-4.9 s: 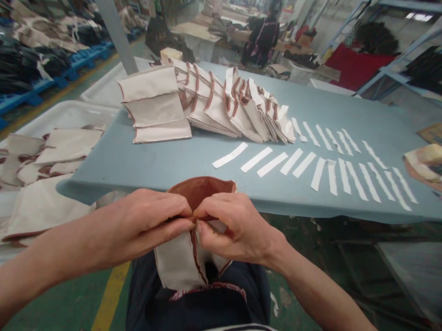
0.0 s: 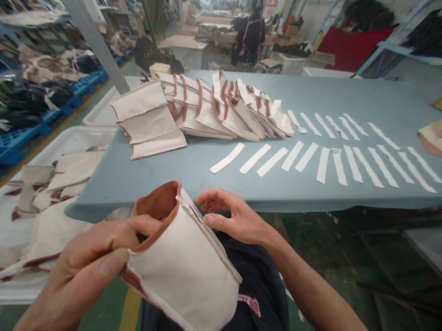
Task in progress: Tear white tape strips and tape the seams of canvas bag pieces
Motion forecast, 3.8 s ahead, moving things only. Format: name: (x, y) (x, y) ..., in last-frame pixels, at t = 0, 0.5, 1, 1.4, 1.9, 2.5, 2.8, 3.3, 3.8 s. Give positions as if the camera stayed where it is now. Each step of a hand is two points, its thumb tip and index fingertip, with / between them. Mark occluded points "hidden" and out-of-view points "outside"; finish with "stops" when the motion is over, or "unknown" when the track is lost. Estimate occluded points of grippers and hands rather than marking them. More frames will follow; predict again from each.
cream canvas bag with brown lining: (183, 262) (187, 265) (189, 277) (183, 283) (194, 280) (197, 280) (194, 284) (197, 271) (205, 282)
left hand: (136, 242)/(145, 273) (165, 235)/(169, 248) (161, 240)/(165, 245) (166, 243)/(177, 256) (178, 239)/(176, 253) (172, 229)/(167, 262) (179, 244)/(163, 256) (156, 242)/(139, 270) (178, 247)/(169, 252)
right hand: (198, 220)/(196, 204) (149, 277)/(166, 229) (154, 265)/(187, 245) (149, 260)/(193, 245) (180, 243)/(197, 251) (164, 247)/(211, 237) (166, 251)/(207, 235) (206, 211)/(226, 222) (188, 235)/(203, 232)

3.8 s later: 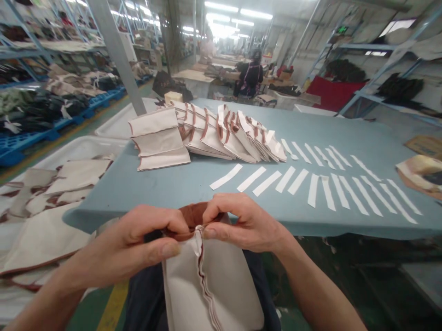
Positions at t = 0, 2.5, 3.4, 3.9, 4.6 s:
cream canvas bag with brown lining: (207, 276) (191, 283) (194, 280) stops
left hand: (189, 242)/(176, 252) (177, 234)/(178, 251) (184, 232)/(177, 247) (184, 230)/(181, 244) (184, 230)/(183, 241)
right hand: (197, 234)/(207, 236) (182, 238)/(195, 239) (192, 231)/(193, 233) (191, 227)/(196, 235) (191, 229)/(199, 235)

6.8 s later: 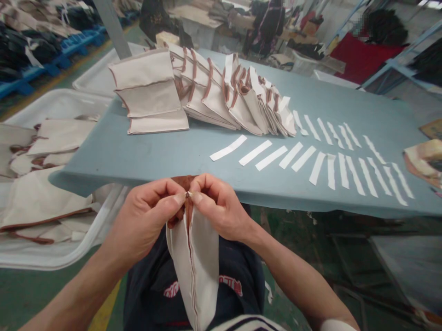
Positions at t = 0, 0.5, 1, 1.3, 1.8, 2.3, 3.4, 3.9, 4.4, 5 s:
left hand: (185, 199)/(180, 212) (182, 210)/(187, 225) (187, 203)/(187, 215) (185, 206)/(184, 217) (176, 208)/(178, 223) (181, 201)/(176, 214) (184, 204)/(184, 215) (175, 202)/(172, 209) (183, 200)/(179, 216) (183, 202)/(177, 220)
right hand: (186, 195)/(194, 201) (197, 209)/(201, 215) (191, 202)/(198, 209) (185, 202)/(194, 210) (187, 206)/(189, 217) (189, 199)/(191, 208) (186, 202)/(194, 205) (191, 204)/(190, 212) (186, 202)/(192, 207) (187, 207)/(192, 208)

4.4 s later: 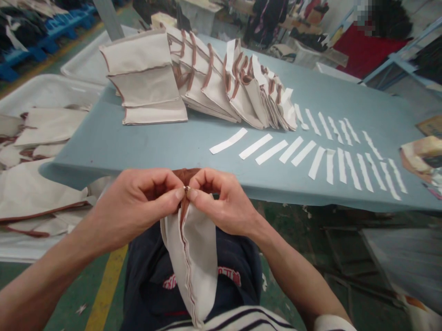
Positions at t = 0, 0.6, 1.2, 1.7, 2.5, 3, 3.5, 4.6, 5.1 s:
cream canvas bag with brown lining: (190, 245) (190, 244) (199, 249) (196, 248) (193, 252) (193, 249) (197, 250) (192, 256) (189, 259)
left hand: (183, 192)/(179, 209) (183, 194)/(177, 212) (185, 204)/(181, 223) (192, 195)/(189, 207) (183, 210)/(184, 225) (192, 201)/(190, 218) (193, 199)/(195, 211) (192, 206)/(179, 223) (189, 210)/(182, 228)
right hand: (187, 194)/(193, 199) (188, 199)/(192, 201) (204, 200)/(203, 210) (201, 195)/(206, 201) (200, 205)/(200, 225) (194, 199)/(201, 207) (203, 194)/(204, 204) (192, 211)/(199, 198) (183, 209)/(197, 202)

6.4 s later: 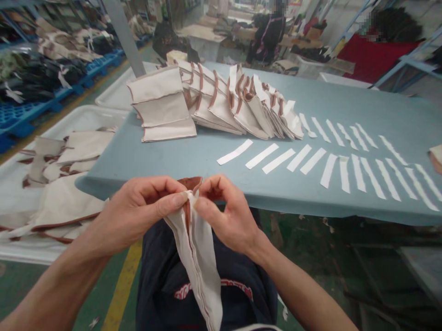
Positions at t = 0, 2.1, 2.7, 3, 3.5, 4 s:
cream canvas bag with brown lining: (195, 246) (197, 193) (202, 198) (201, 198) (203, 198) (206, 199)
white tape strip: (235, 153) (236, 146) (223, 164) (225, 167) (230, 166) (235, 177)
left hand: (191, 198)/(186, 210) (197, 184)/(195, 199) (203, 186)/(201, 203) (202, 188)/(202, 204) unknown
right hand: (187, 203)/(200, 200) (223, 158)/(225, 161) (234, 159)/(234, 162) (229, 150)/(230, 152) (249, 147)/(239, 162) (239, 157)/(236, 171)

